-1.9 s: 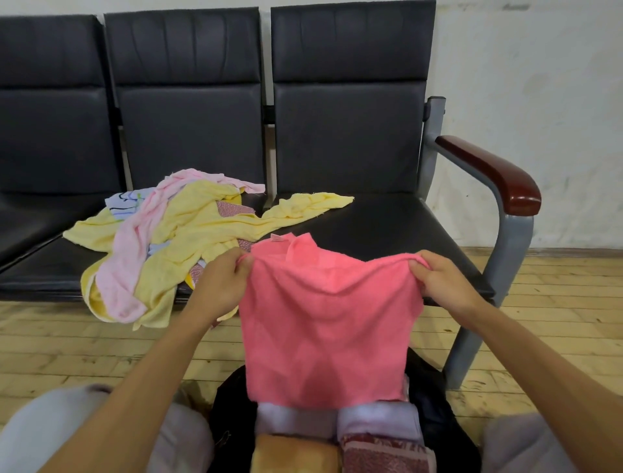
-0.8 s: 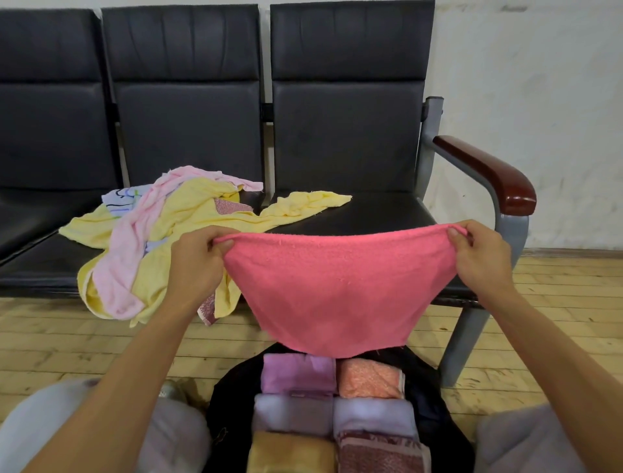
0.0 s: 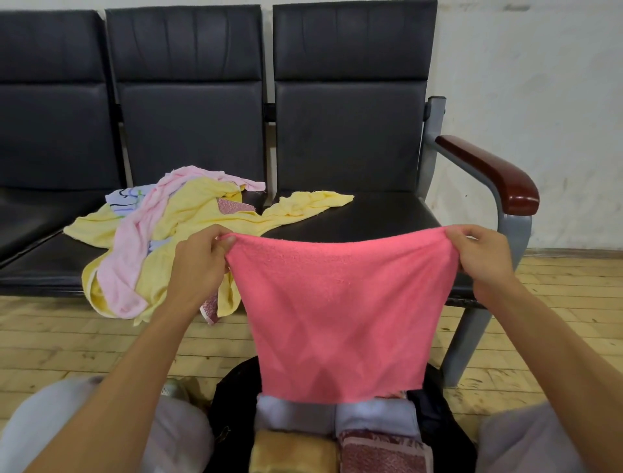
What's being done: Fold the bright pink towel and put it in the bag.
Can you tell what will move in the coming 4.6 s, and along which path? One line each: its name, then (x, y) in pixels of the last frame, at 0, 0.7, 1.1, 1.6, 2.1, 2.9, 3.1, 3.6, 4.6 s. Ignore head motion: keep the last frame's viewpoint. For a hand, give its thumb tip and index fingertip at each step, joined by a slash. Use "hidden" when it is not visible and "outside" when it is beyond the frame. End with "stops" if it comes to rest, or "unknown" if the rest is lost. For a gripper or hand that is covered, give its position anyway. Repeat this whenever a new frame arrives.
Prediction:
bright pink towel: (341, 314) (335, 317) (331, 308) (342, 291) (346, 282) (351, 243) (348, 256) (349, 277) (348, 261)
left hand: (229, 233)/(236, 239) (239, 232)/(238, 226) (224, 242)/(236, 234) (232, 205)/(241, 206) (236, 194)/(246, 189) (270, 171)/(272, 169) (271, 186)/(273, 186) (282, 270)/(288, 265) (279, 262)/(285, 272)
right hand: (450, 225)/(442, 226) (437, 238)/(440, 223) (434, 246)/(435, 231) (469, 218)/(459, 217) (459, 197)/(457, 193) (431, 163)/(424, 162) (427, 185)/(417, 185) (420, 264)/(408, 270) (427, 254)/(432, 271)

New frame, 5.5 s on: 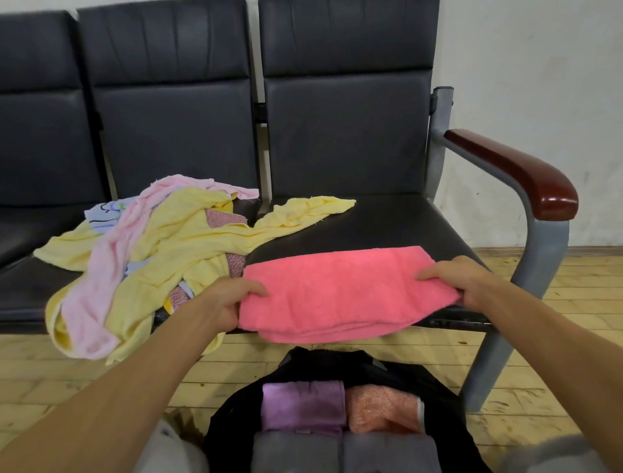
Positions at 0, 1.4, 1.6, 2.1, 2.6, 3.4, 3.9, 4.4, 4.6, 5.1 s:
bright pink towel: (343, 293) (374, 298) (369, 296) (339, 281) (341, 351) (367, 359) (367, 365) (380, 398) (387, 401) (382, 415)
left hand: (271, 296)/(263, 291) (324, 286)/(336, 275) (329, 279)/(336, 274) (310, 276)/(332, 289) (299, 318)/(306, 323) (293, 319)/(302, 330) (327, 359)/(327, 345) (353, 390)/(349, 389) (357, 402)/(355, 392) (353, 409)/(345, 409)
right hand: (413, 279)/(429, 272) (390, 275)/(409, 279) (392, 261)/(403, 257) (361, 227)/(349, 238) (386, 325)/(375, 324) (427, 297)/(425, 321) (404, 363)/(396, 351) (413, 415)/(401, 396) (418, 410)/(418, 397) (412, 423)/(420, 415)

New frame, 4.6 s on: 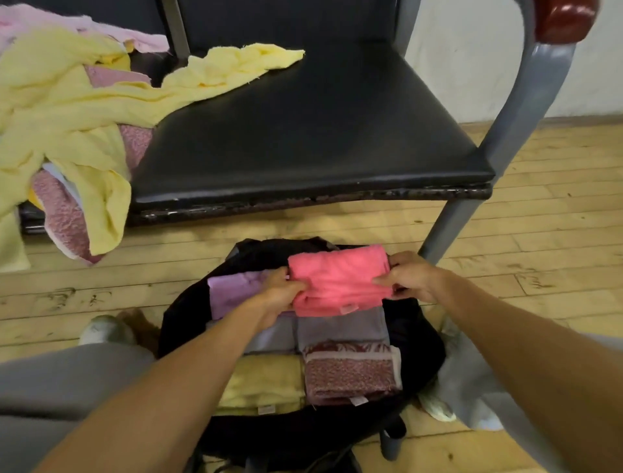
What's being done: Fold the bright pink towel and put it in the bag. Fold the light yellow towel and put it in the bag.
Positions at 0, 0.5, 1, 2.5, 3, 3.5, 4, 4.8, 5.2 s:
bright pink towel: (340, 281) (337, 292) (340, 290) (345, 300) stops
light yellow towel: (112, 105) (112, 105) (112, 105) (141, 111) (180, 138) (286, 165) (314, 201) (283, 229) (277, 236)
left hand: (309, 284)/(307, 275) (308, 291)/(300, 291) (305, 284)/(298, 262) outside (10, 100)/outside (214, 126)/(228, 126) (241, 153)/(233, 152) (235, 178)/(233, 167) (226, 213)/(236, 219)
right hand: (370, 285)/(371, 274) (364, 296)/(373, 289) (384, 280)/(389, 290) (74, 173)/(72, 161) (94, 96)/(103, 92) (279, 107)/(273, 104) (329, 170)/(340, 187) (280, 206)/(286, 219) (283, 200)/(276, 197)

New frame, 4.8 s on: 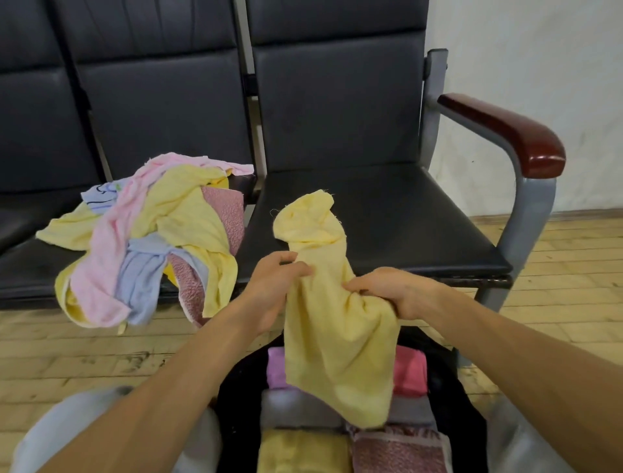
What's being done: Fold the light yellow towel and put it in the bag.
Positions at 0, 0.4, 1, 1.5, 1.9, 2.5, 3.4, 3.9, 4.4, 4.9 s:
light yellow towel: (331, 307) (324, 315) (342, 321) (346, 325) (341, 321) (331, 304) (337, 296) (346, 300) (345, 262) (347, 244)
left hand: (312, 268)/(308, 260) (305, 293)/(311, 297) (312, 319)/(313, 330) (270, 255)/(287, 254) (240, 247)/(253, 247) (223, 241)/(230, 232) (208, 228)/(214, 217) (236, 239)/(228, 223) (239, 176)/(236, 177) (253, 152)/(253, 152)
right hand: (340, 289)/(344, 299) (344, 285)/(337, 282) (392, 331)/(385, 317) (407, 279)/(401, 286) (414, 255)/(405, 251) (427, 238)/(407, 227) (440, 223)/(437, 208) (455, 219)/(456, 207) (444, 171)/(446, 170) (428, 132)/(418, 136)

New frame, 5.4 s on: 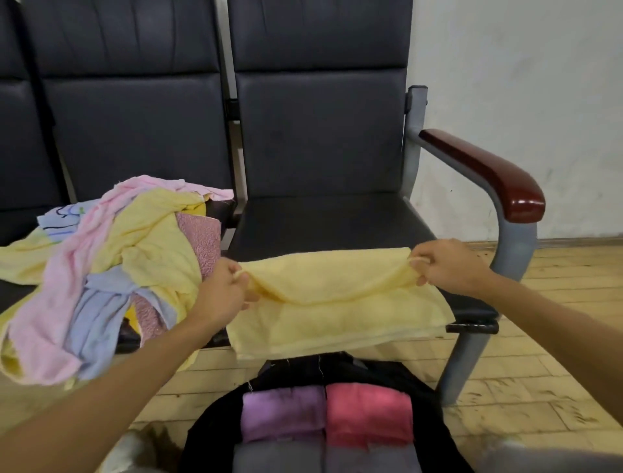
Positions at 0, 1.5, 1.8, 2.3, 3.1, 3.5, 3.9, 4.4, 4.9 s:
light yellow towel: (336, 302) (322, 292) (324, 291) (325, 308) (380, 316) (378, 310) (336, 308) (290, 308) (310, 348)
left hand: (244, 271)/(243, 272) (236, 287)/(224, 305) (242, 291)/(233, 297) (240, 279)/(239, 281) (396, 270)/(394, 270) (344, 271)/(342, 262) (278, 295)/(293, 291) (267, 281)/(273, 297) (268, 316)/(274, 308)
right hand: (414, 258)/(407, 264) (412, 279)/(423, 287) (400, 282)/(415, 289) (399, 280)/(401, 285) (403, 279)/(393, 291) (385, 263)/(400, 273) (356, 262)/(368, 249) (313, 257)/(302, 253) (352, 298)/(339, 299)

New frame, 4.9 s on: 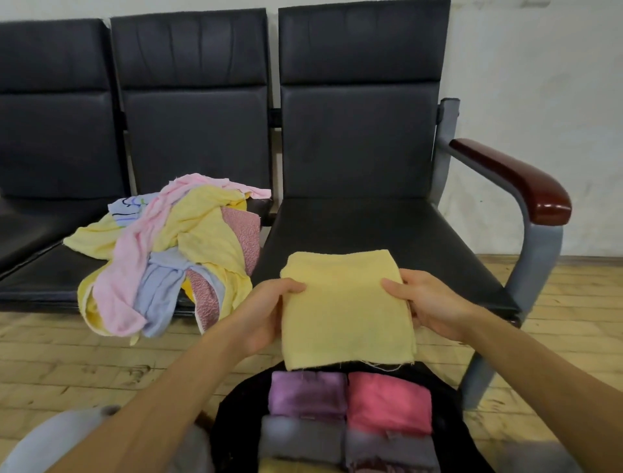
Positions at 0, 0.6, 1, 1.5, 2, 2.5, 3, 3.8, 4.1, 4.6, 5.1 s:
light yellow towel: (346, 309) (347, 283) (352, 311) (353, 330) (312, 409) (307, 437) stops
light yellow towel: (204, 232) (204, 232) (204, 232) (204, 232) (204, 232) (204, 232) (204, 232) (204, 232) (205, 234) (238, 242) (261, 257)
left hand: (307, 288)/(311, 284) (303, 273)/(310, 260) (303, 271)/(303, 288) (318, 319)/(318, 313) (279, 400)/(281, 389) (273, 429)/(267, 414) (275, 415)/(257, 396) (164, 289)/(172, 280) (168, 291)/(178, 284) (232, 269)/(238, 267) (285, 270)/(270, 262)
right hand: (381, 279)/(369, 281) (393, 284)/(379, 262) (403, 263)/(400, 289) (383, 326)/(376, 319) (344, 411)/(346, 396) (338, 447)/(346, 442) (348, 420)/(350, 420) (243, 273)/(244, 266) (227, 266)/(230, 267) (318, 228)/(302, 228) (340, 289)/(338, 288)

